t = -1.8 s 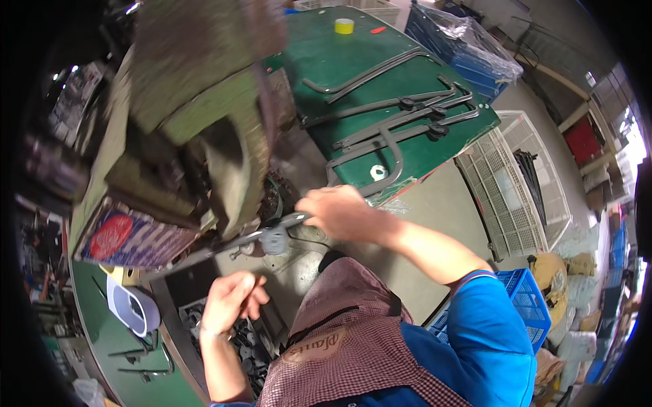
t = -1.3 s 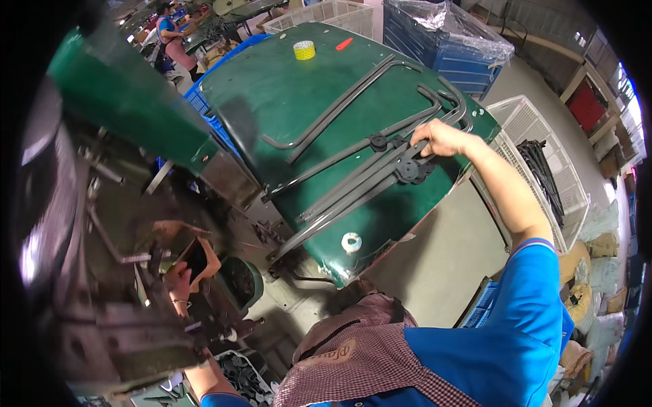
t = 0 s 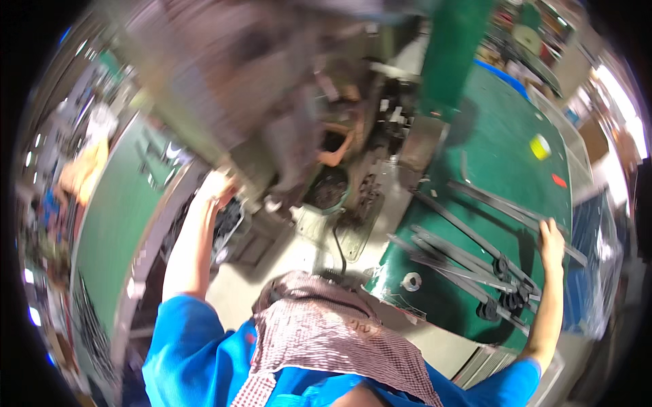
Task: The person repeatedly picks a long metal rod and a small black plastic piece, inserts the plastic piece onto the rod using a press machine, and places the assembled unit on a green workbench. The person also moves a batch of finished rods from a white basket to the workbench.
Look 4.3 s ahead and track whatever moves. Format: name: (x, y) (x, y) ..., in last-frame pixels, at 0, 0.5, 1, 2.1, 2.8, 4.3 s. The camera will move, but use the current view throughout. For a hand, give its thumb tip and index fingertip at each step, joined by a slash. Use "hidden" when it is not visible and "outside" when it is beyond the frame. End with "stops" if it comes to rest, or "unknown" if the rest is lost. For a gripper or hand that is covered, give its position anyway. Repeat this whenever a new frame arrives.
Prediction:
bent gray metal rod: (517, 216) (450, 240) (330, 275) (263, 261) (251, 253) (163, 155)
small black plastic piece: hidden hidden hidden (206, 217) (192, 203) (175, 193)
left hand: (241, 180)/(244, 179) (282, 196)/(286, 191) (209, 233)/(205, 236) (204, 218)/(210, 206) (194, 198)/(199, 195) (175, 200)/(174, 192)
right hand: (541, 238)/(541, 229) (505, 249)/(496, 233) (383, 307)/(385, 291) (317, 323)/(320, 304) (303, 317)/(301, 300) (164, 179)/(168, 180)

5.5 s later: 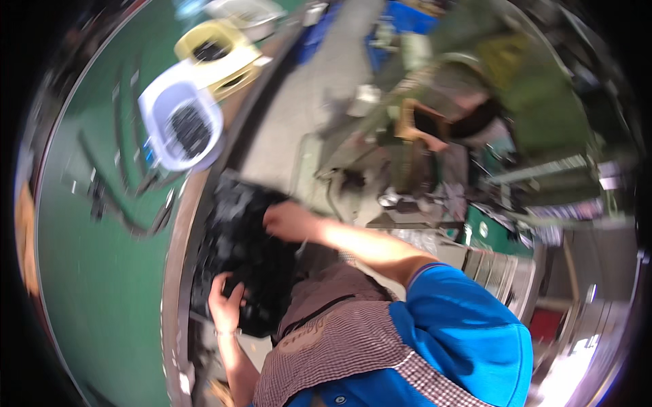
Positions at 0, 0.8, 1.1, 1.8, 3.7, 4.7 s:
bent gray metal rod: (515, 166) (515, 166) (506, 163) (547, 233) (444, 245) (446, 212)
small black plastic piece: (231, 287) (324, 254) (347, 252) (408, 243) (340, 187) (425, 214)
left hand: (241, 286)/(233, 275) (330, 260)/(328, 247) (329, 279)/(321, 267) (414, 234)/(408, 227) (342, 165)/(349, 171) (425, 196)/(424, 195)
right hand: (270, 228)/(267, 225) (498, 163)/(495, 171) (486, 152)/(484, 156) (530, 251)/(521, 247) (456, 270)/(452, 259) (461, 253)/(459, 241)

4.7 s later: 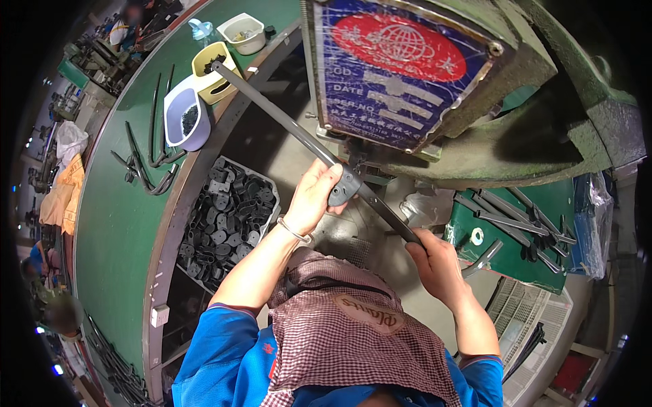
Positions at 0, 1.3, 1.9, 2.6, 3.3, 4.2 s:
bent gray metal rod: (351, 181) (365, 178) (364, 182) (467, 232) (533, 181) (525, 188)
small black plastic piece: (344, 188) (352, 180) (350, 182) (455, 238) (539, 193) (534, 200)
left hand: (337, 165)/(347, 168) (342, 172)/(337, 169) (340, 172)/(331, 172) (303, 96)/(305, 94) (333, 90)/(334, 86) (314, 153)/(308, 149)
right hand: (410, 249)/(412, 235) (408, 238)/(418, 223) (408, 239)/(417, 224) (487, 264)/(496, 254) (557, 214)/(560, 201) (552, 242)/(556, 238)

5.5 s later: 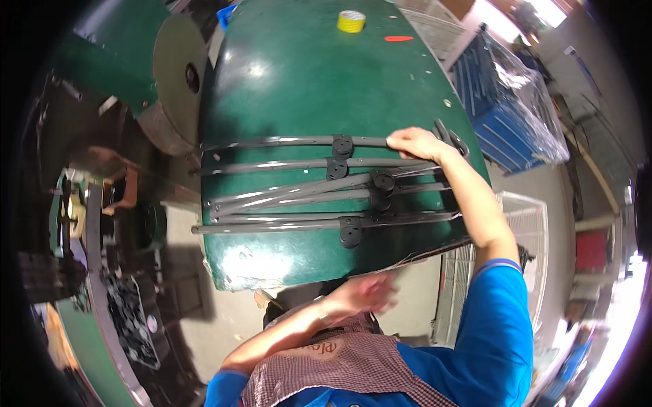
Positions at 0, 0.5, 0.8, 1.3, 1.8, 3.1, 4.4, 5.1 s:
bent metal rod with black plastic joint: (331, 224) (328, 245) (323, 267) (236, 389) outside hidden hidden hidden
bent gray metal rod: (324, 140) (338, 174) (327, 206) (207, 356) (140, 386) outside hidden hidden
small black plastic piece: (343, 147) (363, 197) (363, 234) (240, 372) (147, 394) outside hidden hidden
bundle of rods with plastic joints: (341, 185) (334, 209) (324, 231) (229, 365) (159, 403) outside outside outside
left hand: (379, 298)/(387, 277) (419, 251)/(419, 251) (415, 285)/(415, 279) (321, 385)/(332, 373) (187, 402)/(177, 389) outside outside outside
right hand: (390, 143)/(393, 141) (434, 259)/(410, 221) (428, 299)/(406, 266) (334, 404)/(302, 373) outside/(173, 397) outside outside outside

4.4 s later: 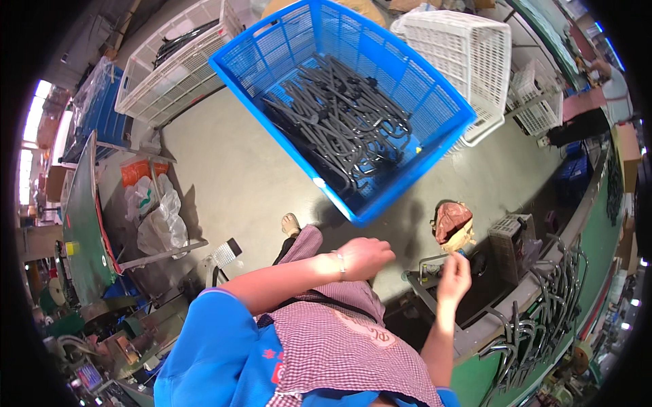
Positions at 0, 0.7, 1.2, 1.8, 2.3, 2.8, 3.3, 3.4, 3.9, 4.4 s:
left hand: (379, 269)/(388, 260) (209, 172)/(213, 161) (179, 115)/(183, 105) (149, 90)/(153, 85) (160, 70)/(164, 70) (184, 56)/(188, 57) (193, 47)/(198, 51) (193, 47)/(198, 52) (191, 45)/(194, 47) (189, 44)/(192, 47)
right hand: (449, 261)/(450, 256) (262, 174)/(265, 169) (224, 111)/(228, 110) (186, 93)/(190, 93) (192, 50)/(194, 49) (195, 46)/(199, 44) (196, 34)/(200, 30) (196, 34)/(201, 30) (194, 37)/(202, 32) (192, 40)/(201, 35)

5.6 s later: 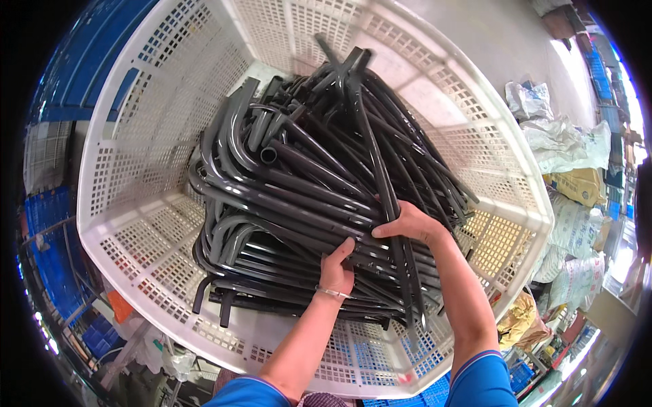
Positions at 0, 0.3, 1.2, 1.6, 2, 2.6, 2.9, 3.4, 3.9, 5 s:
large bundle of bare bent rods: (336, 209) (332, 202) hidden hidden hidden hidden (87, 378) (82, 357) (71, 352) (71, 352)

